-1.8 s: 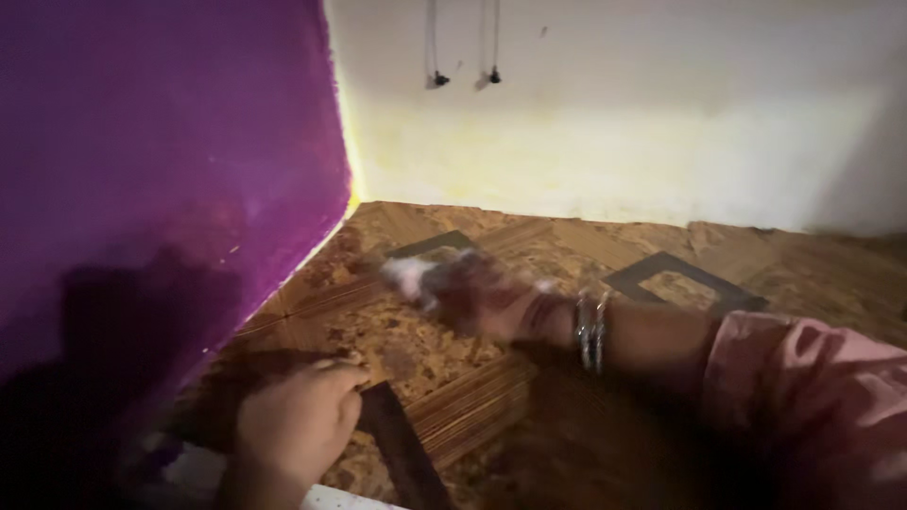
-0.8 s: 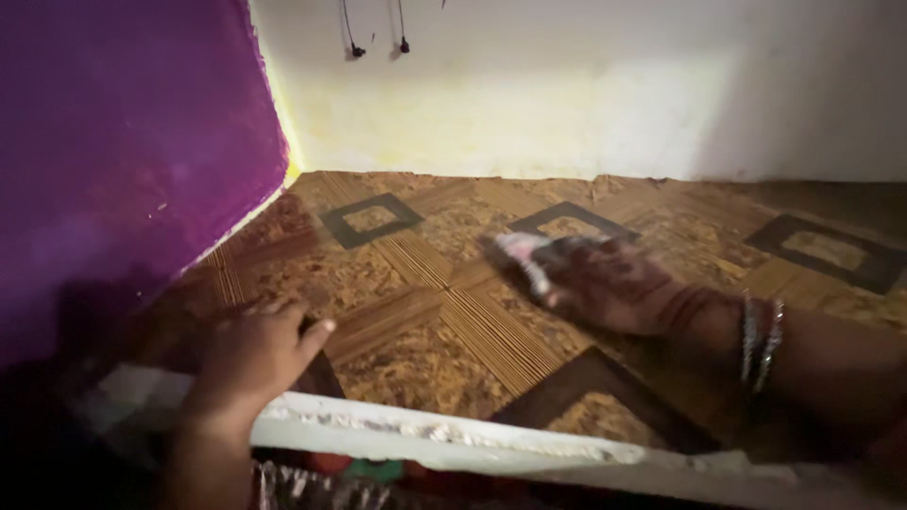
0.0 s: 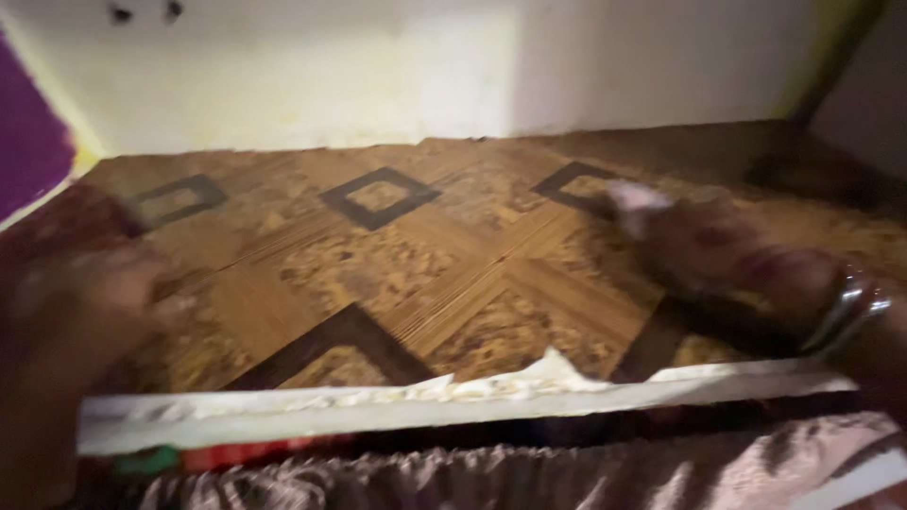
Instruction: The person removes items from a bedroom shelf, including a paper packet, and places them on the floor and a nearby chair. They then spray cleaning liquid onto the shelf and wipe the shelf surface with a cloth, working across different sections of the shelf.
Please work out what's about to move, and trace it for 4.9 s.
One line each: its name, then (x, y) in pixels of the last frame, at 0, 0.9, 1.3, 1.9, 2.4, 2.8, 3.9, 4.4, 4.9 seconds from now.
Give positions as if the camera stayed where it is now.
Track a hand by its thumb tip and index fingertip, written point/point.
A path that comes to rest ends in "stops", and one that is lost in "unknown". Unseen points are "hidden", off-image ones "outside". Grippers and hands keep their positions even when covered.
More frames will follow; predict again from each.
white-grey cleaning cloth: (641, 205) (462, 191) (511, 210) (517, 215) (496, 173) (595, 202) (607, 153) (766, 136) outside
left hand: (205, 293)/(186, 250) (484, 201)/(489, 181) (537, 224)/(552, 214) (537, 235)/(546, 221) (521, 189)/(509, 179) (610, 174)/(614, 180) (504, 287)/(511, 238) unknown
right hand: (622, 232)/(599, 201) (634, 306)/(595, 251) (619, 297)/(581, 248) (630, 296)/(595, 251) (623, 300)/(589, 255) (615, 256)/(607, 215) (604, 174)/(596, 153) (742, 151)/(751, 132) (871, 214)/(873, 191)

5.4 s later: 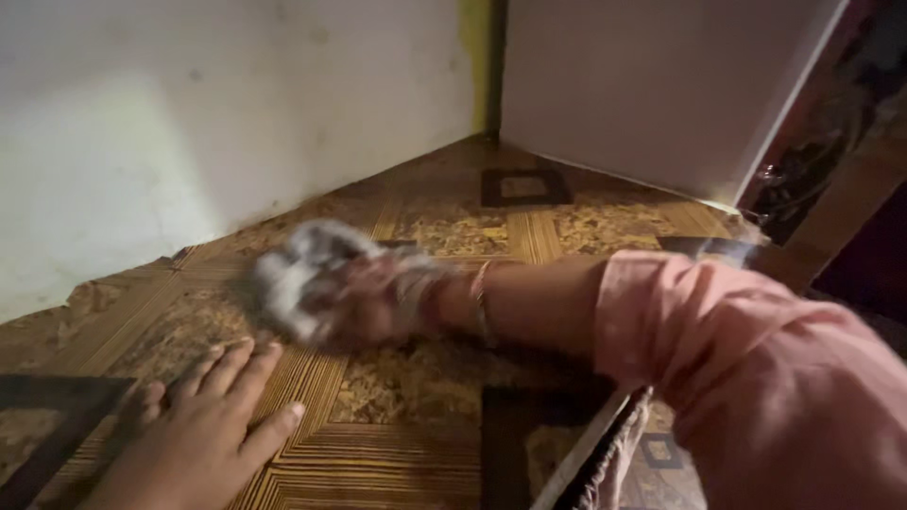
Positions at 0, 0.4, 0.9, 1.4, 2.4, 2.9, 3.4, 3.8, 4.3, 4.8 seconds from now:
white-grey cleaning cloth: (319, 279) (474, 250) (658, 198) (620, 229) (332, 315) (429, 169) (542, 165) (521, 197) (522, 263) (585, 213)
left hand: (278, 415)/(252, 359) (280, 412)/(261, 358) (281, 420)/(260, 356) (257, 427)/(257, 396) (464, 471)/(441, 413) unknown
right hand: (327, 342)/(307, 321) (472, 299)/(458, 290) (657, 231)/(648, 215) (621, 258)/(617, 242) (373, 326)/(322, 317) (428, 180)/(414, 164) (547, 189)/(538, 175) (525, 239)/(512, 222) (555, 316)/(517, 293) (616, 252)/(592, 251)

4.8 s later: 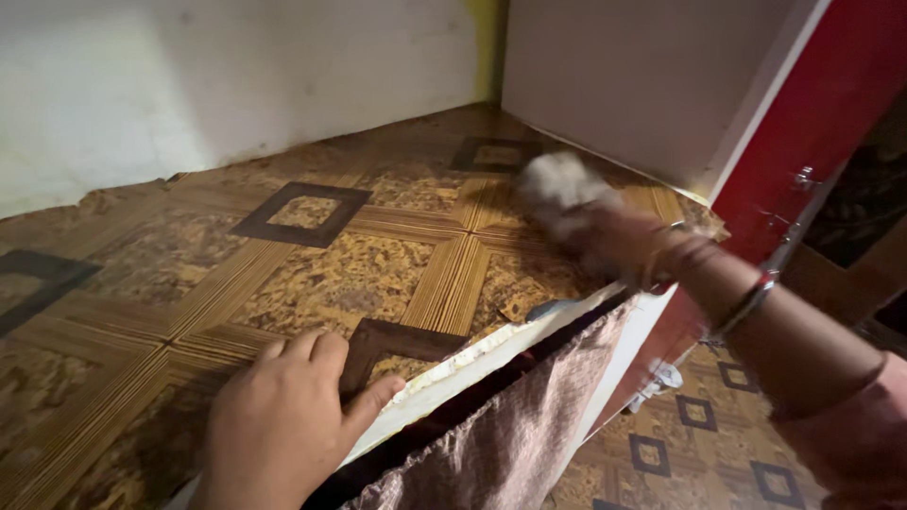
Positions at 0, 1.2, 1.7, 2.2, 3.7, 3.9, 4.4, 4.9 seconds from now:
white-grey cleaning cloth: (567, 195) (404, 273) (269, 285) (221, 296) (67, 342) (228, 261) (230, 311) (366, 231)
left hand: (393, 380)/(330, 356) (400, 357)/(335, 333) (176, 459)/(114, 430) (166, 440)/(121, 460) (85, 509)/(68, 467) (97, 508)/(65, 471) (29, 498)/(4, 462) (220, 369)/(149, 344)
right hand: (592, 240)/(569, 236) (462, 310)/(411, 287) (334, 346)/(268, 308) (264, 355)/(197, 310) (174, 371)/(89, 346) (257, 301)/(227, 271) (319, 310)/(290, 305) (389, 275)/(372, 252)

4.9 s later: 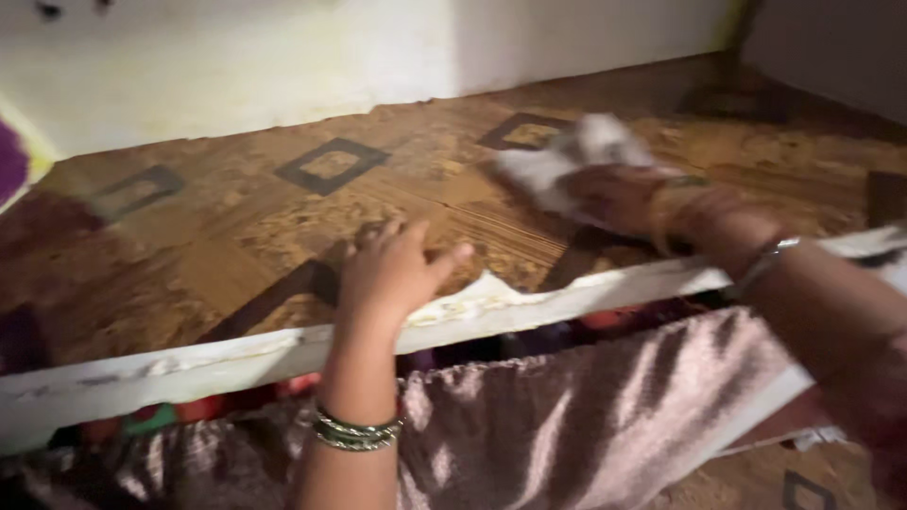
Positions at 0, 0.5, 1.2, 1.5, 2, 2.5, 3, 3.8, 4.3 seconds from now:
white-grey cleaning cloth: (574, 167) (754, 140) (805, 149) (843, 149) (629, 152) (320, 225) (650, 168) (697, 174) (761, 170)
left hand: (461, 243)/(411, 218) (440, 251)/(404, 220) (406, 264)/(372, 231) (416, 258)/(381, 233) (387, 249)/(367, 249) (239, 283)/(230, 305) (228, 292)/(219, 311) (466, 263)/(429, 258) (622, 294)/(574, 224)
right hand: (587, 210)/(572, 189) (762, 178)/(751, 165) (813, 196)/(776, 190) (833, 198)/(806, 188) (637, 200)/(618, 183) (333, 283)/(322, 262) (660, 240)/(660, 206) (685, 215)/(694, 212) (750, 223)/(742, 195)

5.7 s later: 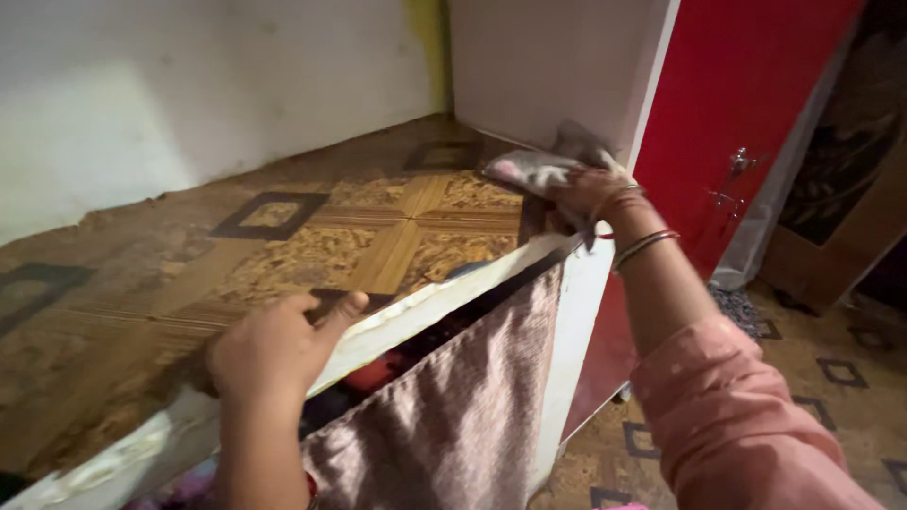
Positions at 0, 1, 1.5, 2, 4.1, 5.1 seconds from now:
white-grey cleaning cloth: (556, 173) (416, 232) (485, 187) (323, 299) outside (0, 405)
left hand: (360, 307)/(312, 313) (330, 290)/(291, 305) (348, 271)/(306, 283) (317, 239)/(284, 212) outside outside
right hand: (553, 194)/(559, 190) (418, 274)/(403, 239) (453, 230)/(444, 203) (344, 205)/(337, 205) (221, 350)/(230, 306) outside

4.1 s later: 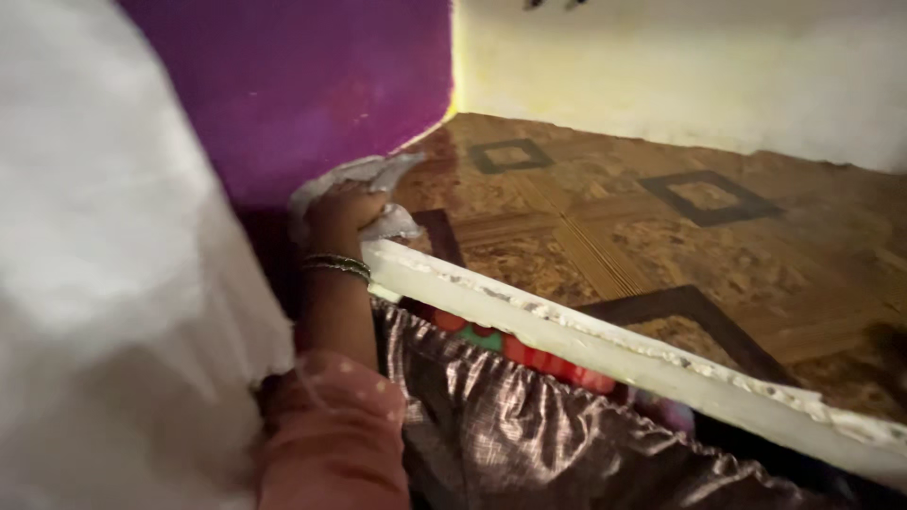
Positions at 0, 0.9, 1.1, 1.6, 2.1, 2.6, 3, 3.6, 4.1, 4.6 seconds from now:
white-grey cleaning cloth: (357, 193) (709, 291) (698, 285) outside outside (723, 330) (755, 243) (464, 196) (471, 142) (596, 164)
left hand: (392, 197)/(373, 182) (637, 218)/(609, 186) (652, 265)/(578, 207) (650, 289)/(579, 243) (669, 285)/(599, 261) (541, 259)/(517, 236) (520, 271)/(510, 243) (507, 291)/(502, 267) (505, 265)/(497, 262) (510, 262)/(504, 260)
right hand: (824, 364)/(851, 327) (710, 317)/(682, 274) (644, 274)/(643, 228) outside (902, 393)/(871, 325) (687, 351)/(644, 310) (721, 225)/(720, 220) (441, 192)/(428, 180) (453, 142)/(456, 143) (593, 173)/(589, 155)

